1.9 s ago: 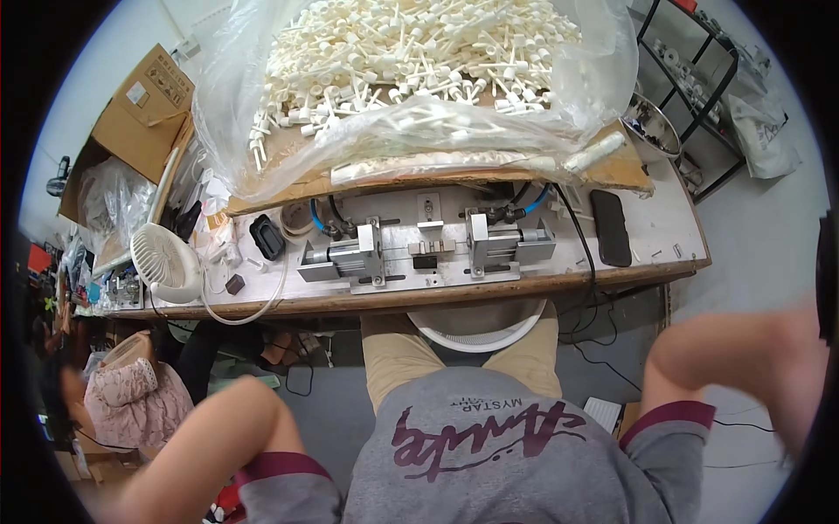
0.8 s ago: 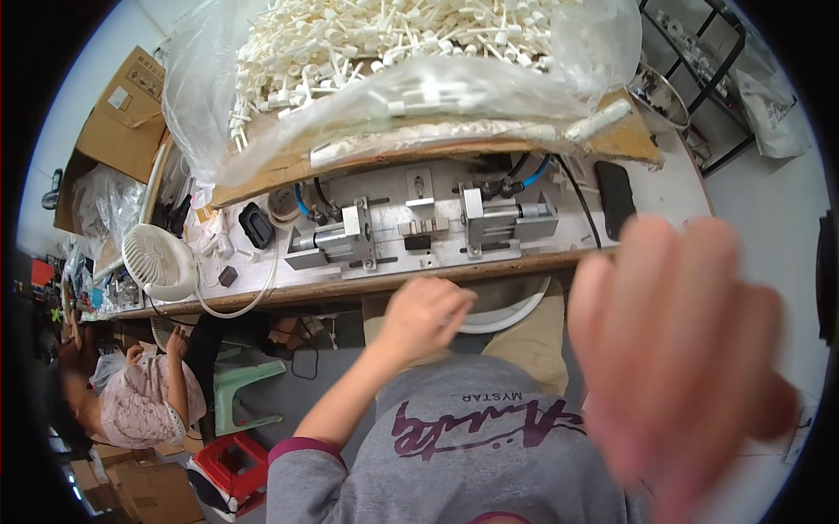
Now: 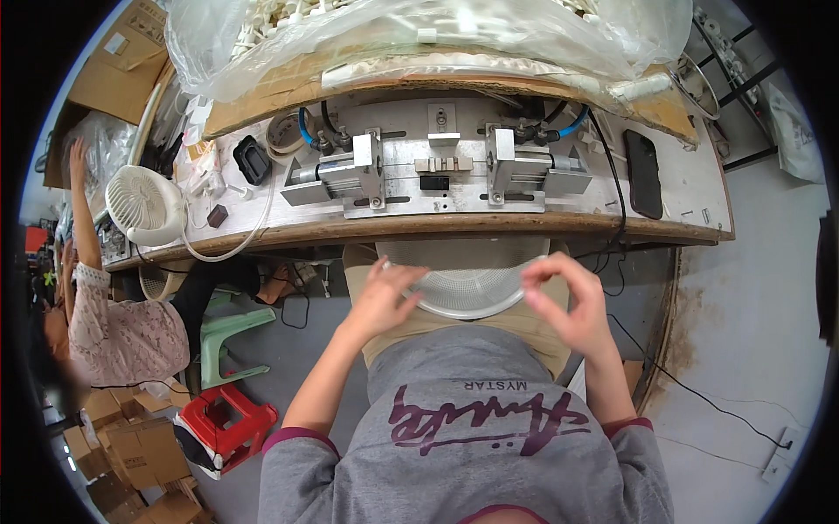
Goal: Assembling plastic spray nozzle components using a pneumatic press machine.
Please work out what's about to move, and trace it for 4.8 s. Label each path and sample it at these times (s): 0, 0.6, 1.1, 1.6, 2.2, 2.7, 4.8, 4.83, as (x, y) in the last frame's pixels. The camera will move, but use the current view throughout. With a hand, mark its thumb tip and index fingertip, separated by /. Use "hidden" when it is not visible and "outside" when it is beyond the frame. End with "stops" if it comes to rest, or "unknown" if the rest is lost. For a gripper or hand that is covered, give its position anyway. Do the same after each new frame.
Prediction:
large clear plastic bag of white nozzles: (426, 24) (426, 24) (426, 24) (426, 24) outside (424, 7) stops
white plastic spray nozzle: hidden hidden hidden hidden hidden (514, 46) (440, 189) (439, 191)
white plastic spray nozzle: hidden hidden hidden hidden (450, 39) (410, 38) (437, 258) (436, 261)
left hand: (413, 292)/(422, 271) (406, 363)/(410, 362) (358, 327)/(362, 322) (441, 327)/(438, 311) (432, 72)/(422, 61) (429, 53)/(431, 34) (433, 271)/(435, 245) (433, 281)/(435, 254)
right hand: (527, 304)/(526, 288) (552, 429)/(553, 414) (520, 399)/(527, 384) (610, 211)/(616, 194) (545, 94)/(526, 84) (497, 58)/(522, 50) (453, 224)/(449, 200) (452, 228)/(446, 204)

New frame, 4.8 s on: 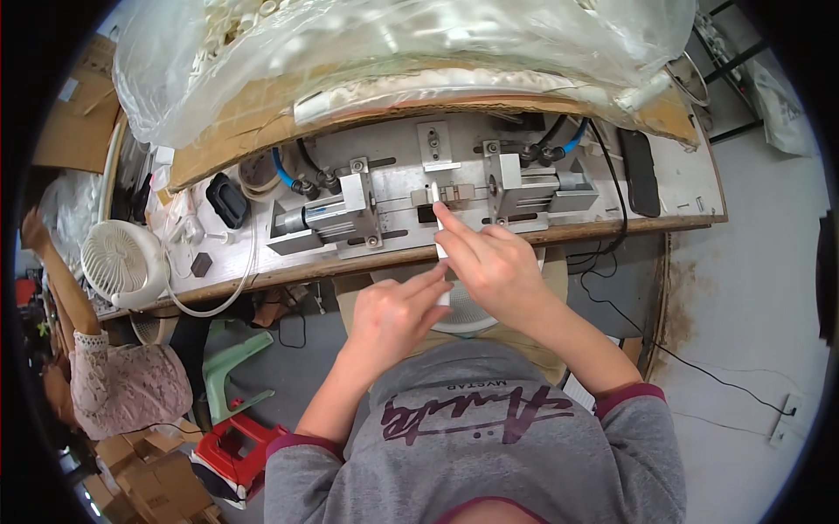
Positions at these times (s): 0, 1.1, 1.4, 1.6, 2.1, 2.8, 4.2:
large clear plastic bag of white nozzles: (402, 29) outside outside outside outside outside outside
white plastic spray nozzle: (439, 223) (439, 289) (446, 280) (451, 274) stops
left hand: (442, 314)/(441, 288) outside (228, 41)/(220, 37) (209, 27)/(204, 22) (193, 21)/(190, 18) (201, 125)/(158, 49) (410, 300)/(413, 273)
right hand: (457, 261)/(449, 238) (448, 316)/(443, 302) (452, 310)/(445, 295) (412, 223)/(400, 198) (404, 97)/(404, 71) (473, 128)/(465, 103) (649, 146)/(653, 102)

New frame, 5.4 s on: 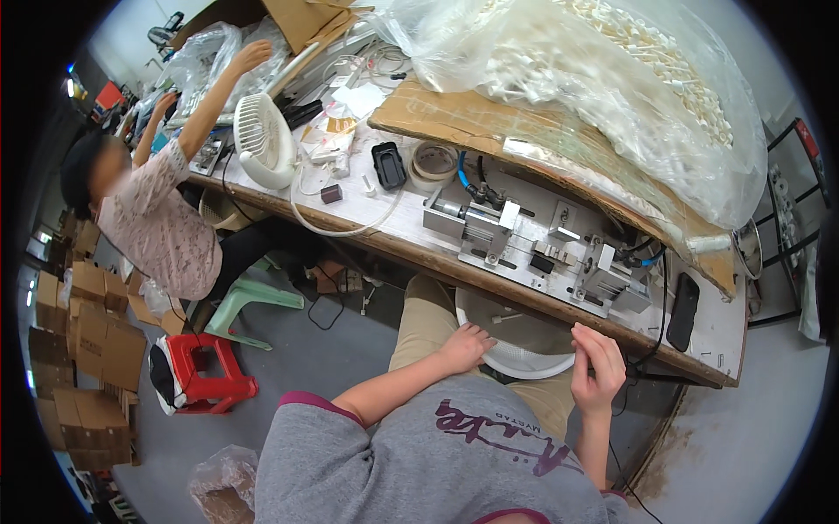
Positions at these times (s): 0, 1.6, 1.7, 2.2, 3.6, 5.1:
large clear plastic bag of white nozzles: (590, 85) (582, 107) (583, 104) (565, 116) (548, 121) (578, 54)
left hand: (482, 359)/(494, 342) outside outside outside outside (560, 28)/(542, 26)
right hand: (580, 345)/(578, 332) (641, 60)/(665, 7) (637, 35)/outside (652, 25)/(660, 15) outside outside

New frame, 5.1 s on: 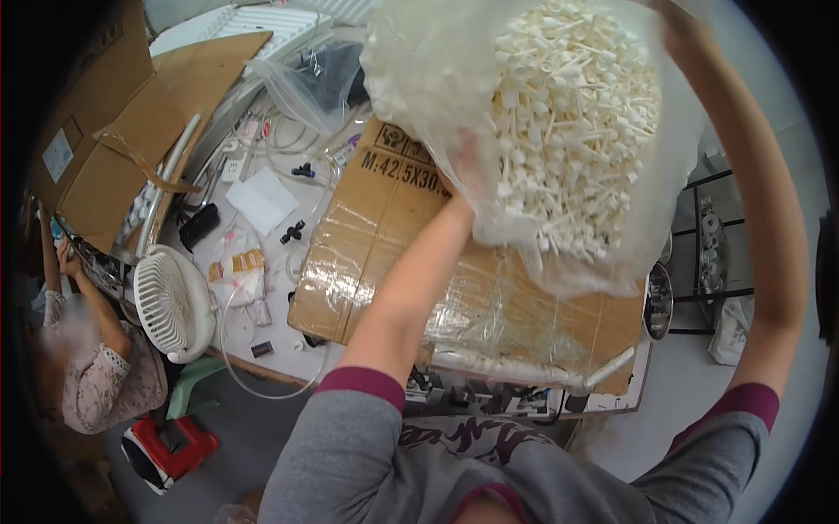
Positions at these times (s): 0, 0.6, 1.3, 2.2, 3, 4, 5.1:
large clear plastic bag of white nozzles: (531, 124) (518, 156) (517, 177) (562, 217) (559, 220) (568, 220) (544, 218)
left hand: (525, 144)/(500, 118) (377, 219)/(363, 182) (518, 203)/(488, 103) (634, 181)/(656, 158) (640, 198)/(655, 180) (647, 178)/(661, 144) (657, 217)/(649, 210)
right hand: outside (655, 142)/(651, 130) (606, 205)/(609, 189) (649, 173)/(642, 166) (631, 262)/(619, 269) (648, 144)/(656, 123) (667, 232)/(675, 198)

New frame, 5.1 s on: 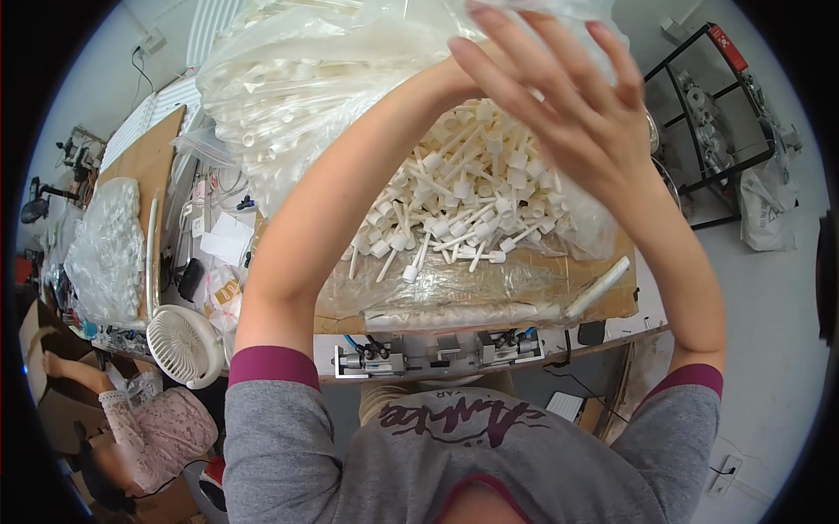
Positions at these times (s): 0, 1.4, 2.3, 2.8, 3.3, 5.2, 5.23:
large clear plastic bag of white nozzles: (419, 151) (428, 146) (435, 159) stops
white round mesh basket: hidden (453, 375) (453, 375) (453, 375) (460, 368) (433, 402) (433, 402)
white plastic spray nozzle: hidden hidden (534, 289) (589, 365) (612, 352) (457, 438) (456, 437)
left hand: (539, 85)/(538, 84) (445, 59)/(446, 46) (453, 51)/(436, 17) (530, 209)/(561, 171) (479, 397)/(473, 397) (456, 448)/(456, 435) (455, 449)/(455, 436)
right hand: (531, 91)/(503, 44) (370, 211)/(367, 207) (529, 288)/(532, 275) (587, 363)/(593, 355) (603, 349)/(611, 344) (478, 401)/(471, 397) (479, 400)/(473, 397)

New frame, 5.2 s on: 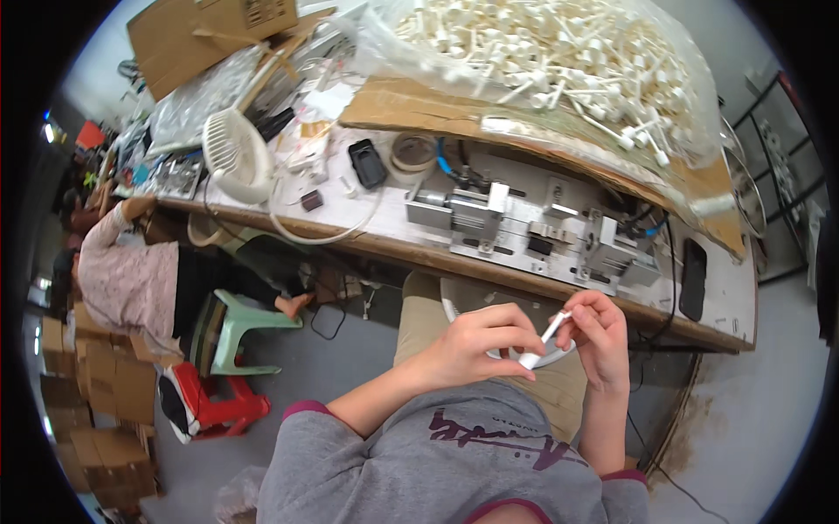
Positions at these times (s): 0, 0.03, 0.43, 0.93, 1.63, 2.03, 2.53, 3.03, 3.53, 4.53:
white round mesh basket: (505, 314) (505, 314) (505, 314) (505, 314) (521, 335) (522, 331) (537, 300) stops
white plastic spray nozzle: (543, 341) (541, 339) (538, 348) (537, 356) (538, 243) (540, 241) (536, 260) hidden hidden hidden
white plastic spray nozzle: hidden hidden hidden hidden hidden hidden hidden (533, 91) (540, 238) (525, 262)
white plastic spray nozzle: hidden hidden hidden hidden (603, 128) (603, 128) (603, 128) (594, 137) (616, 133) (541, 249)
left hand: (525, 379)/(534, 350) (525, 380)/(533, 352) (520, 384)/(532, 355) (515, 388)/(529, 366) (528, 278)/(532, 259) (525, 275)/(533, 258) (554, 123)/(548, 98) (537, 99)/(530, 87) (527, 273)/(544, 247) (536, 111)/(544, 91)
right hand: (575, 305)/(565, 303) (576, 305)/(566, 304) (574, 308)/(560, 309) (554, 328)/(549, 331) (489, 375)/(488, 366) (489, 375)/(486, 361) (623, 155)/(619, 145) (612, 152)/(601, 137) (617, 147)/(617, 127) (541, 290)/(545, 269)

